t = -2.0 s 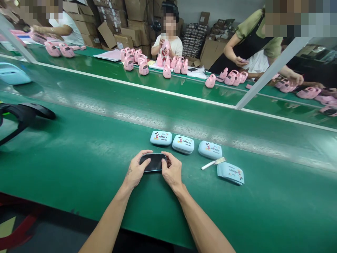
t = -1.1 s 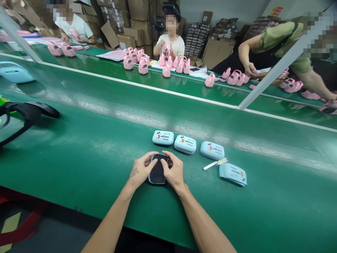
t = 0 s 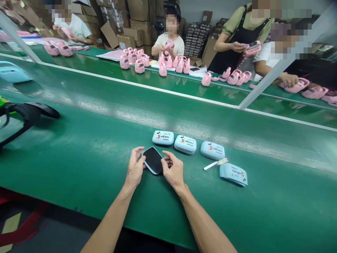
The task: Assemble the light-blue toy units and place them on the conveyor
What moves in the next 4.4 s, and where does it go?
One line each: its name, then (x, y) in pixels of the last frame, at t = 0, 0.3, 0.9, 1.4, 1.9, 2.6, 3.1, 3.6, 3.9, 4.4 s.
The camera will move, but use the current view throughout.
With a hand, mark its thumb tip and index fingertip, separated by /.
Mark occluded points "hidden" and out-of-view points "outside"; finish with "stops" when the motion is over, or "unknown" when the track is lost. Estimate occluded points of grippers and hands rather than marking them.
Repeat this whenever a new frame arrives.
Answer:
left hand: (148, 155)/(144, 150) (150, 155)/(145, 149) (152, 156)/(151, 151) (153, 157)/(153, 154) (151, 156)/(152, 155) (151, 163)/(149, 151) (150, 164)/(150, 152) (154, 157)/(153, 156) (152, 158)/(152, 155) (150, 162)/(151, 155)

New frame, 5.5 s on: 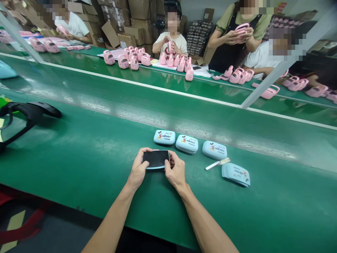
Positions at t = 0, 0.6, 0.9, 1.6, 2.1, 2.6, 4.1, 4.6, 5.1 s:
light-blue Mickey shell with black insert: (156, 159) (161, 153) (154, 152) (164, 135) stops
light-blue Mickey shell: (235, 174) (235, 174) (235, 174) (235, 174) (235, 174) (235, 174) (242, 169) (244, 172) (239, 151)
left hand: (150, 164)/(151, 152) (156, 169)/(157, 147) (158, 160)/(152, 143) (160, 140)/(165, 128) (162, 143)/(168, 128) (165, 141)/(171, 127) (238, 174)/(242, 168) (235, 177)/(244, 169) (250, 152)/(245, 145)
right hand: (166, 161)/(164, 153) (169, 154)/(169, 145) (169, 152)/(166, 143) (157, 163)/(156, 157) (155, 162)/(153, 159) (155, 162)/(153, 160) unknown

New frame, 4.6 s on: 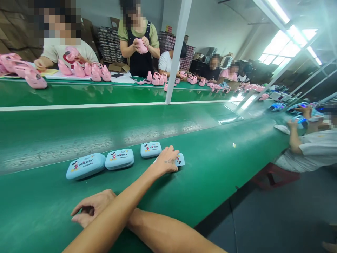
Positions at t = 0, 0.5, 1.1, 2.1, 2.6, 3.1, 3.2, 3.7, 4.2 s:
light-blue Mickey shell: (179, 160) (166, 147) (55, 214) (24, 232) (17, 249) (23, 241) (28, 234) (25, 243) (44, 233)
light-blue Mickey shell: hidden hidden hidden (97, 195) (98, 196) (105, 189) (104, 190) (125, 187) (183, 163)
left hand: (173, 169)/(178, 158) (169, 145)/(169, 140) (34, 221)/(51, 188) outside/(17, 209) outside/(20, 214) (10, 236)/(14, 223) (12, 226)/(17, 222) (16, 231)/(18, 235) (25, 228)/(22, 228)
right hand: (65, 226)/(68, 217) (77, 222)/(72, 218) (87, 199)/(89, 203) (101, 188)/(103, 198) (85, 205)/(88, 208) (90, 204)/(89, 205) (93, 198)/(90, 200) (119, 190)/(121, 183) (190, 165)/(183, 158)

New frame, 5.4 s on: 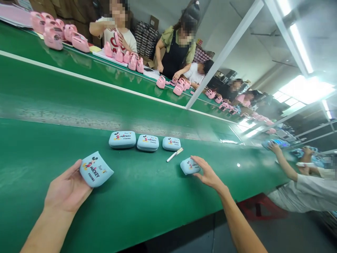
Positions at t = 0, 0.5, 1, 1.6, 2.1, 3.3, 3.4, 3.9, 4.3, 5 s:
light-blue Mickey shell: (96, 170) (95, 170) (99, 168) (100, 174) (96, 165) (112, 182) stops
light-blue Mickey shell: (190, 166) (187, 165) (183, 164) (118, 176) (116, 160) (147, 136) (147, 136) (147, 133) (138, 139) (129, 148)
left hand: (81, 165)/(91, 155) (81, 164)/(90, 156) (85, 163)/(91, 155) (88, 167)/(90, 165) (78, 169)/(76, 157) (151, 148)/(146, 148) (151, 147)/(147, 148) (142, 141)/(134, 147) (124, 118)/(125, 125) (131, 126)/(137, 125)
right hand: (193, 174)/(191, 157) (190, 174)/(184, 159) (181, 164)/(183, 158) (117, 169)/(121, 158) (120, 172)/(109, 164) (135, 149)/(136, 124) (136, 149)/(138, 124) (138, 148)/(142, 119) (144, 138)/(139, 117) (129, 144)/(118, 124)

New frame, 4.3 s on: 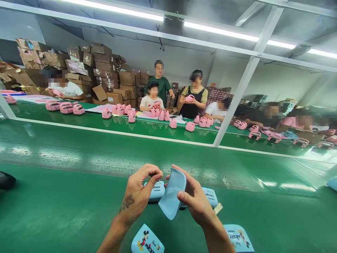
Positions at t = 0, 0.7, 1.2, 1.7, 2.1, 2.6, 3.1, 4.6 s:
light-blue Mickey shell: (172, 193) (165, 205) (162, 210) (168, 205) (168, 208) (163, 213) (167, 208) (164, 204)
left hand: (161, 174)/(162, 179) (166, 181)/(171, 181) (167, 185)/(170, 182) (153, 172)/(157, 172) (163, 178)/(167, 177) (166, 178)/(168, 182) (160, 175)/(163, 179) (164, 175)/(166, 178)
right hand: (177, 194)/(171, 168) (166, 203)/(156, 178) (163, 200)/(156, 182) (173, 192)/(160, 180) (173, 194)/(158, 183) (167, 194)/(155, 189) (167, 191)/(153, 184) (166, 185)/(155, 177)

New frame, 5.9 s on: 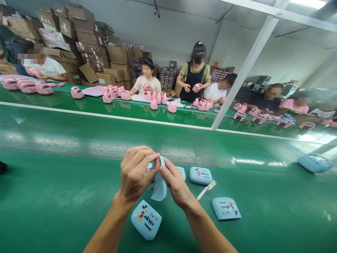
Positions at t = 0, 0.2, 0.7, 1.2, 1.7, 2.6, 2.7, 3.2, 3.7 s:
light-blue Mickey shell: (160, 181) (160, 181) (161, 182) (165, 169) (169, 156) (167, 158) (169, 163) (175, 166) (170, 166)
left hand: (158, 158)/(161, 158) (155, 158)/(160, 158) (151, 157)/(156, 158) (133, 149)/(135, 148) (165, 159)/(163, 165) (167, 158)/(164, 165) (163, 155)/(159, 166) (178, 196)/(168, 141) (178, 189)/(171, 146)

